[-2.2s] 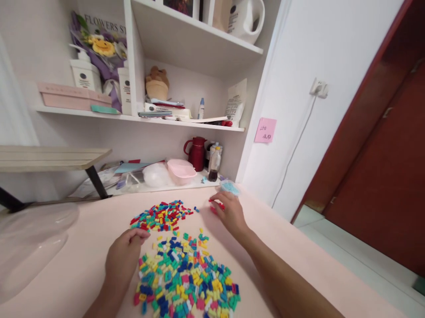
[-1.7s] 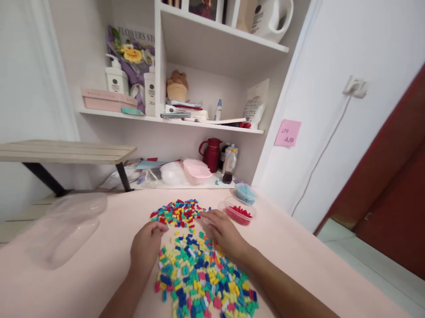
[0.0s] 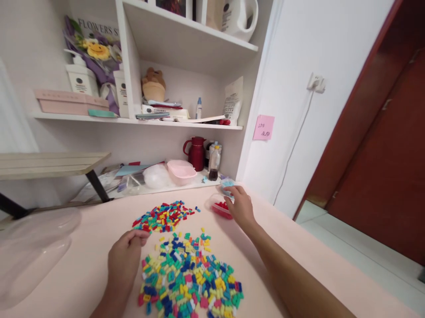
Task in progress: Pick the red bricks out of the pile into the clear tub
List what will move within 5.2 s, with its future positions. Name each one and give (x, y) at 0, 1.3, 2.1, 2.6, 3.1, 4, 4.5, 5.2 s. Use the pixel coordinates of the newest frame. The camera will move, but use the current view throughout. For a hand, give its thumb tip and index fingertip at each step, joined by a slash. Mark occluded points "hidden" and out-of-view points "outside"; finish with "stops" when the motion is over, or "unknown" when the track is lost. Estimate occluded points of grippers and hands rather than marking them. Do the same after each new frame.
red brick: hidden hidden hidden hidden (194, 226) (214, 198) hidden hidden
left hand: (138, 239)/(147, 236) (142, 243)/(140, 219) (149, 247)/(161, 232) (144, 245)/(158, 232) (155, 243)/(166, 235) (152, 241)/(162, 237) (149, 242)/(160, 239) (144, 243)/(154, 239)
right hand: (226, 196)/(222, 192) (195, 229)/(188, 228) (183, 241)/(178, 228) (192, 233)/(183, 234) (194, 234)/(186, 227) (216, 199)/(214, 200) (198, 227)/(194, 231) (196, 229)/(193, 233)

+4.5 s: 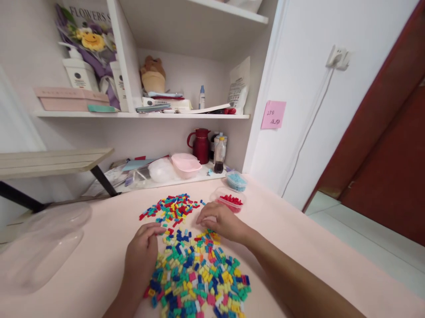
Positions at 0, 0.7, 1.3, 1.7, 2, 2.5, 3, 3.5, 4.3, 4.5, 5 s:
left hand: (154, 235)/(164, 232) (149, 236)/(159, 233) (135, 238)/(145, 232) (139, 237)/(150, 234) (151, 238)/(161, 231) (160, 242)/(173, 227) (164, 241)/(179, 228) (165, 252)/(184, 234) (166, 247)/(184, 235) stops
right hand: (202, 221)/(198, 224) (200, 222)/(197, 226) (201, 227)/(195, 228) (199, 220)/(195, 224) (232, 190)/(227, 191) (207, 212)/(196, 213) (199, 228)/(192, 229) (197, 229)/(187, 227) (195, 227)/(189, 228) (198, 222)/(194, 224) (194, 232)/(191, 232)

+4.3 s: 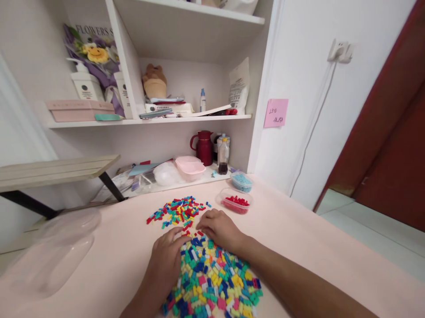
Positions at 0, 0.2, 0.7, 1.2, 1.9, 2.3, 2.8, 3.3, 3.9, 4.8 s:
red brick: (200, 233) (200, 233) (199, 235) (218, 196) hidden hidden hidden hidden hidden hidden
red brick: hidden hidden hidden hidden hidden hidden hidden (196, 230) (217, 197) hidden
left hand: (174, 250)/(191, 238) (174, 250)/(191, 239) (175, 251)/(191, 239) (175, 250)/(191, 239) (172, 243)/(186, 239) (164, 242)/(177, 238) (171, 246)/(185, 234) (174, 244)/(187, 229) (173, 240)/(184, 230) (173, 251)/(190, 238)
right hand: (202, 229)/(196, 231) (205, 225)/(201, 227) (202, 235)/(198, 235) (223, 197)/(220, 199) (199, 233)/(191, 233) (199, 237)/(196, 239) (202, 232)/(198, 234) (202, 229)/(198, 230) (220, 199)/(218, 201) (200, 233)/(194, 233)

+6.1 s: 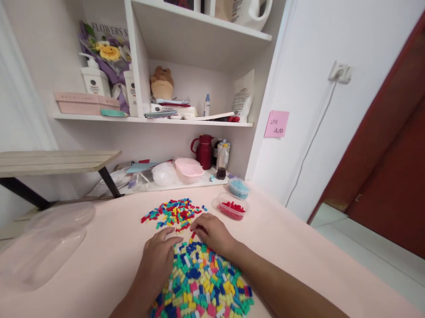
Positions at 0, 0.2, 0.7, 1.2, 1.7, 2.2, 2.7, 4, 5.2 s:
red brick: (193, 235) (193, 235) (196, 236) (220, 198) hidden hidden hidden hidden hidden
red brick: hidden hidden hidden (197, 235) (197, 235) (197, 235) (199, 234) (216, 202) hidden
left hand: (167, 248)/(183, 240) (168, 247)/(182, 240) (168, 247)/(183, 241) (169, 245)/(181, 241) (169, 244)/(181, 241) (169, 246)/(182, 243) (169, 245)/(182, 243) (153, 239)/(162, 234) (156, 238)/(166, 234)
right hand: (198, 231)/(191, 231) (198, 231)/(190, 226) (200, 231)/(194, 234) (223, 200)/(218, 201) (231, 198)/(224, 196) (200, 234)/(190, 231) (201, 237)/(200, 235) (221, 202)/(217, 203) (218, 207)/(211, 204)

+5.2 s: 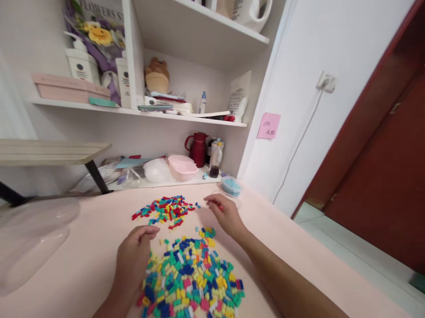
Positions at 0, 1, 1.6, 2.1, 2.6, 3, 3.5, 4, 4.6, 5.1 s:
red brick: hidden (187, 224) (191, 230) (189, 229) (203, 202) hidden hidden hidden hidden hidden
red brick: hidden (181, 229) (181, 229) (181, 229) (181, 229) (181, 229) (181, 229) (184, 232) (198, 207) hidden
left hand: (148, 236)/(157, 231) (157, 248)/(175, 232) (159, 248)/(175, 245) (162, 245)/(177, 239) (162, 246)/(179, 241) (162, 241)/(175, 242) stops
right hand: (212, 204)/(204, 201) (190, 229)/(185, 223) (192, 223)/(189, 223) (192, 230)/(189, 231) (205, 203)/(203, 204) (229, 191)/(225, 188) (189, 232)/(177, 222) (188, 233)/(185, 232) (202, 211)/(199, 211) (214, 202)/(207, 202)

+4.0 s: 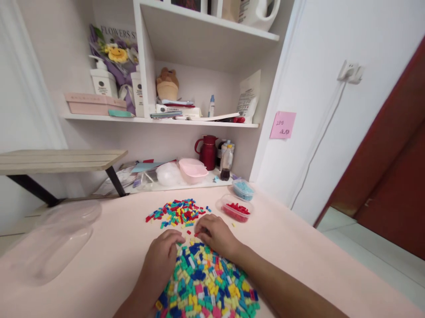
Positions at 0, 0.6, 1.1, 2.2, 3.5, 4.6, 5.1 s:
red brick: (196, 235) (209, 210) hidden hidden hidden hidden hidden
left hand: (172, 243)/(186, 245) (173, 243)/(184, 246) (173, 243)/(185, 244) (171, 244)/(185, 244) (154, 237)/(162, 233) (167, 241)/(179, 242) (168, 241)/(180, 241)
right hand: (200, 236)/(197, 236) (213, 215)/(210, 215) (225, 206)/(218, 206) (203, 233)/(195, 233) (242, 196)/(235, 194) (200, 237)/(192, 220) (206, 225)/(199, 218)

